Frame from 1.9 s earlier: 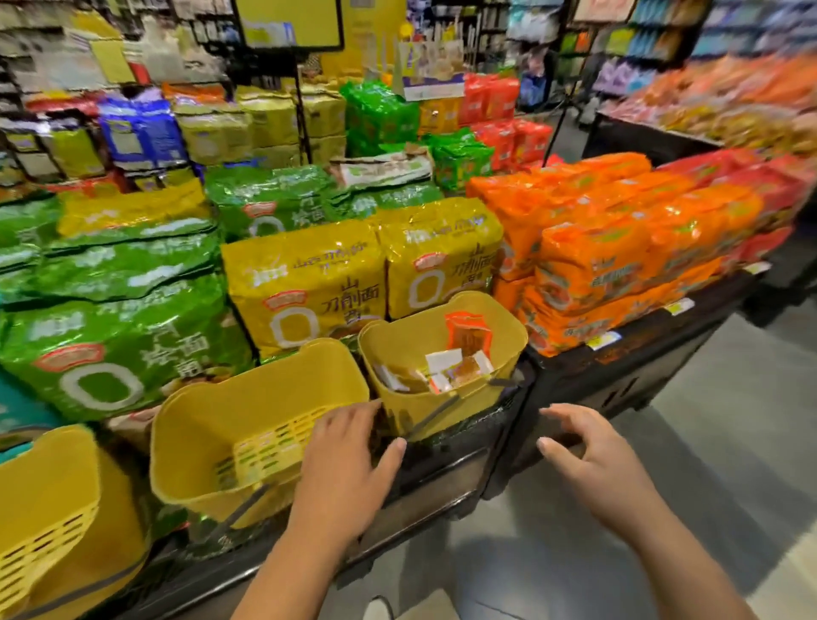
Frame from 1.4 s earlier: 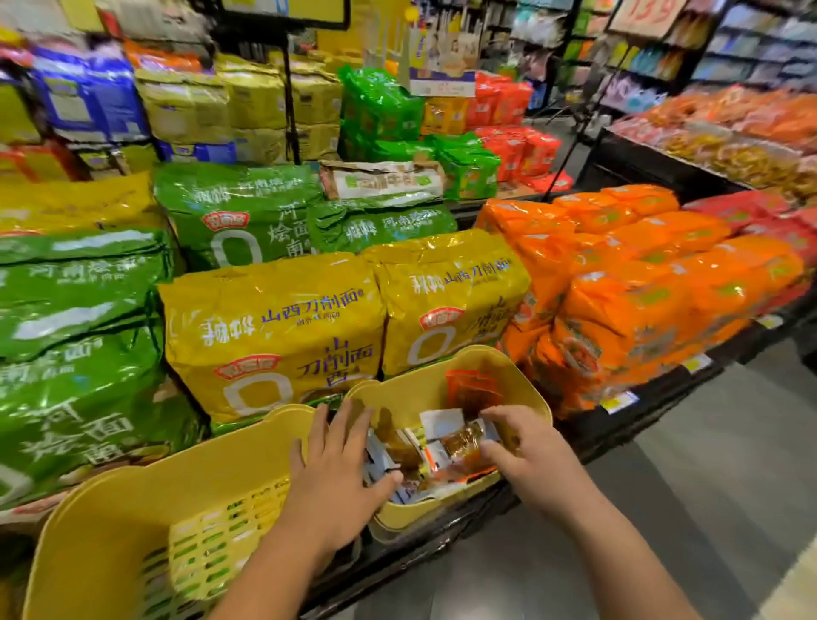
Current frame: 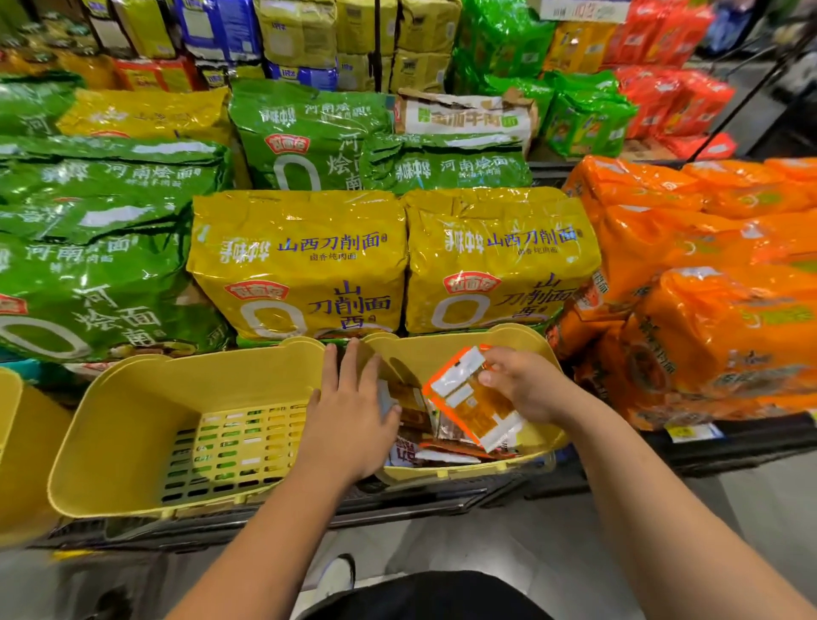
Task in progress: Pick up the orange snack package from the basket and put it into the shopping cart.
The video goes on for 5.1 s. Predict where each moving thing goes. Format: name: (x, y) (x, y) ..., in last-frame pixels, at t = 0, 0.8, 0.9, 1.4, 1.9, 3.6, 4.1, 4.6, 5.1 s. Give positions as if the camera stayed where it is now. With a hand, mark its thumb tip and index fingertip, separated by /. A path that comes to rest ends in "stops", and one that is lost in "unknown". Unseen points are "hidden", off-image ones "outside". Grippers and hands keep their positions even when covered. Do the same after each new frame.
white-edged yellow snack packets: (474, 399) (449, 358) (426, 360) (356, 354) (355, 357) (368, 359) (372, 358) (367, 366) (327, 474)
orange snack packets: hidden (469, 424) (469, 424) (469, 424) (469, 424) (437, 405) (436, 403) (491, 372) (451, 440)
left hand: (399, 400)/(375, 350) (445, 370)/(430, 330) (427, 371)/(423, 336) (359, 356)/(353, 331) (358, 356)/(351, 330) (377, 359)/(365, 326) (379, 357)/(371, 328) (381, 368)/(368, 335) (334, 472)/(318, 428)
right hand: (480, 374)/(479, 380) (475, 341)/(472, 330) (457, 339)/(452, 329) (445, 439)/(452, 421) (404, 447)/(444, 435) (464, 406)/(457, 383) (440, 408)/(442, 374) (494, 352)/(485, 333) (440, 403)/(440, 382)

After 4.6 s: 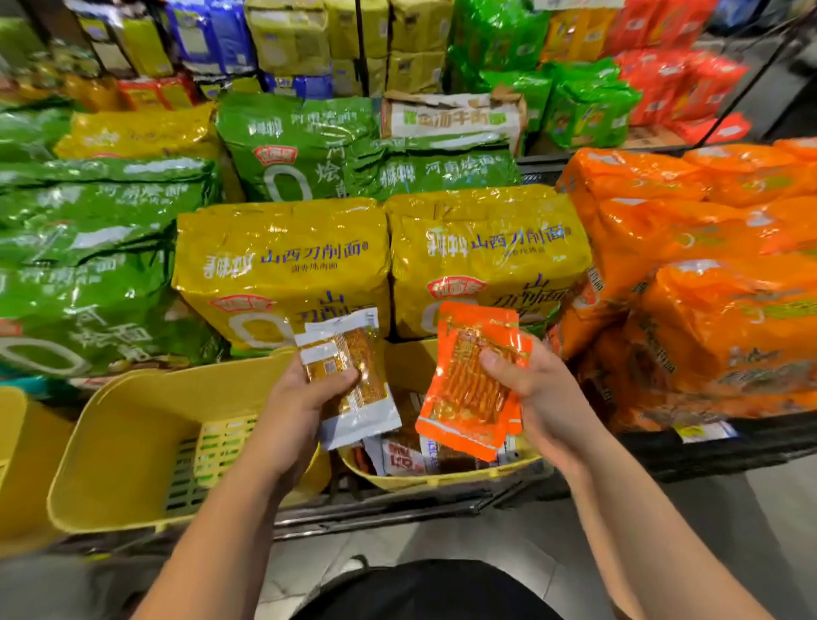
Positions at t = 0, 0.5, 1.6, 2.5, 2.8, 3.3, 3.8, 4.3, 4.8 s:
white-edged yellow snack packets: (349, 377) (302, 488) hidden hidden hidden outside outside outside outside
orange snack packets: (474, 380) (433, 452) hidden outside outside outside outside outside outside
left hand: (362, 379)/(351, 345) (312, 487)/(299, 442) unknown
right hand: (477, 359)/(470, 339) (423, 413)/(424, 391) outside outside outside outside outside outside outside

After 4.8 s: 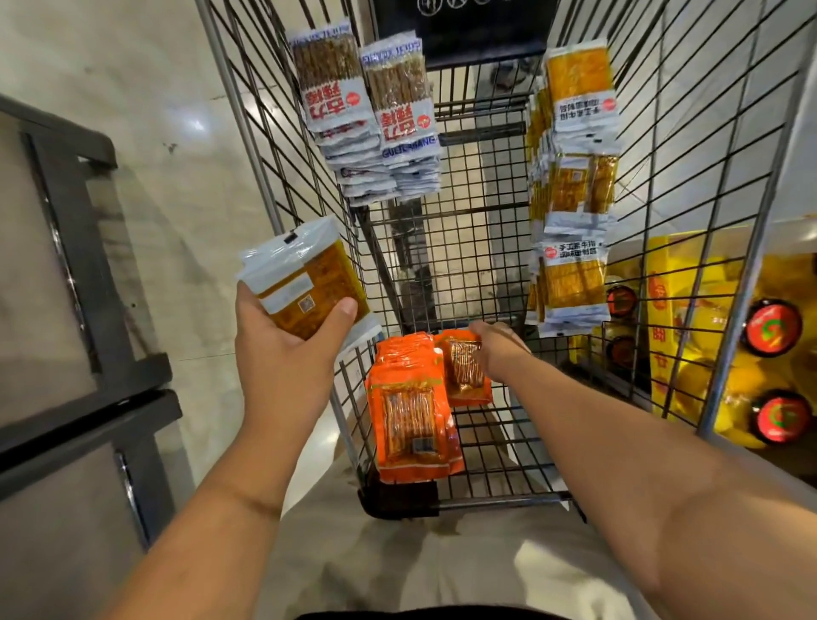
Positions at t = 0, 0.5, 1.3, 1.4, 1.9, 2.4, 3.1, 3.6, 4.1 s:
white-edged yellow snack packets: (309, 289) (348, 296) (548, 287) (562, 299) (575, 285) (575, 280) (572, 280) (571, 292) (571, 292)
left hand: (349, 303)/(283, 260) (384, 309)/(327, 261) (442, 233)/(441, 211) (385, 224)/(387, 202) (330, 270)/(306, 191) (323, 277)/(324, 234) (325, 279)/(327, 240) (348, 260)/(323, 223) (400, 366)/(383, 258)
right hand: (481, 356)/(467, 333) (522, 304)/(511, 302) (559, 322)/(560, 310) (568, 329)/(570, 321) (575, 314)/(575, 311) (550, 321)/(586, 305) (547, 315)/(578, 268) (581, 337)/(606, 316) (539, 585)/(571, 538)

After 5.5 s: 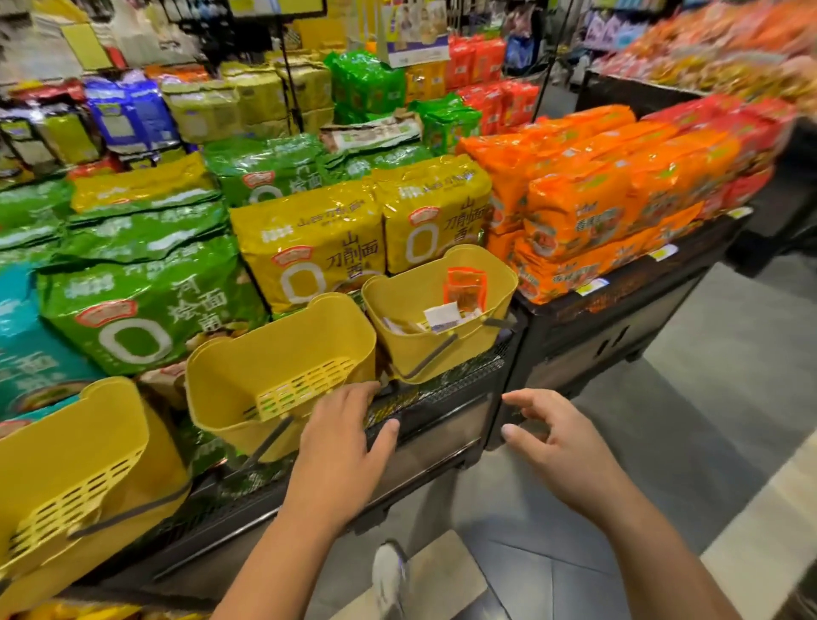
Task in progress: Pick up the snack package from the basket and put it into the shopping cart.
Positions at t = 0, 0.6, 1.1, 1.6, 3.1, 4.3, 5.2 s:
orange snack packets: (465, 289) (465, 289) (455, 279) (450, 274) (386, 275) (381, 281) (308, 488)
white and brown snack stick packets: hidden (456, 335) (456, 335) (456, 335) (450, 307) (452, 240) (368, 362)
left hand: (394, 416)/(378, 381) (415, 301)/(394, 287) (412, 304)/(373, 276) (431, 279)/(408, 262) (391, 274)/(376, 273) (402, 273)/(378, 268) (334, 459)/(279, 473)
right hand: (506, 429)/(500, 399) (461, 289)/(477, 263) (469, 285)/(458, 275) (458, 264)/(451, 261) (451, 311)/(463, 307) (448, 248)/(435, 246) (353, 368)/(338, 360)

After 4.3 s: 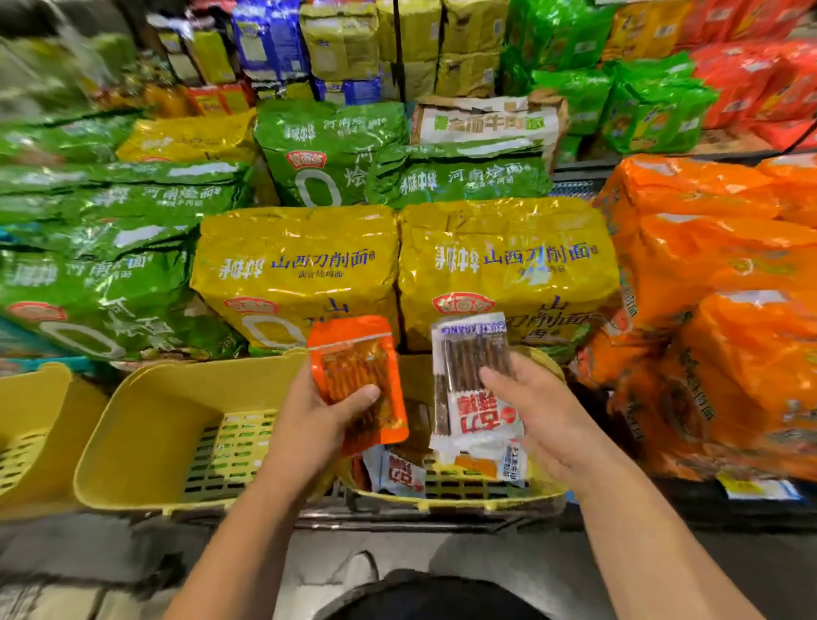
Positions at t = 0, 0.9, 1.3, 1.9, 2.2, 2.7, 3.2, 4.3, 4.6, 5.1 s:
orange snack packets: (359, 381) outside outside outside outside outside outside outside outside outside
white and brown snack stick packets: (474, 384) (144, 604) outside outside outside outside outside outside outside outside
left hand: (380, 393)/(358, 364) outside outside outside outside outside outside outside outside outside
right hand: (478, 376)/(464, 358) (142, 600)/(131, 571) outside outside outside outside outside outside outside outside

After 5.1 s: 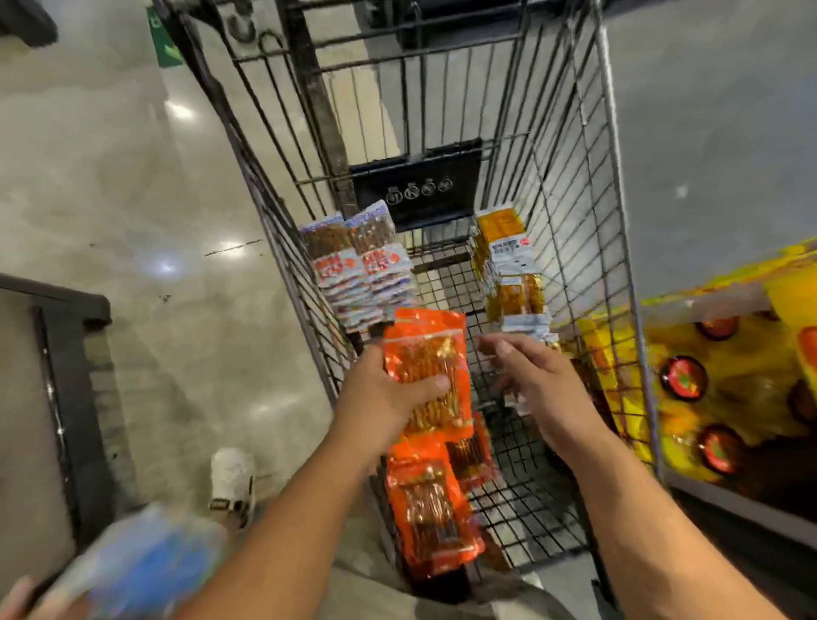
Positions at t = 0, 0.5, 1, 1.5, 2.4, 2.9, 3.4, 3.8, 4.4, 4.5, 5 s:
orange snack packets: (428, 380) (505, 444) (468, 448) (466, 459) (476, 475) (476, 475) hidden hidden hidden hidden hidden
left hand: (458, 384)/(420, 347) (453, 423)/(443, 407) (363, 428)/(333, 395) (358, 432)/(334, 400) (378, 451)/(325, 393) (552, 512)/(529, 420) outside unknown
right hand: (496, 343)/(482, 337) (519, 414)/(517, 408) (478, 422)/(472, 414) (459, 440)/(452, 416) (511, 516)/(524, 445) outside outside unknown

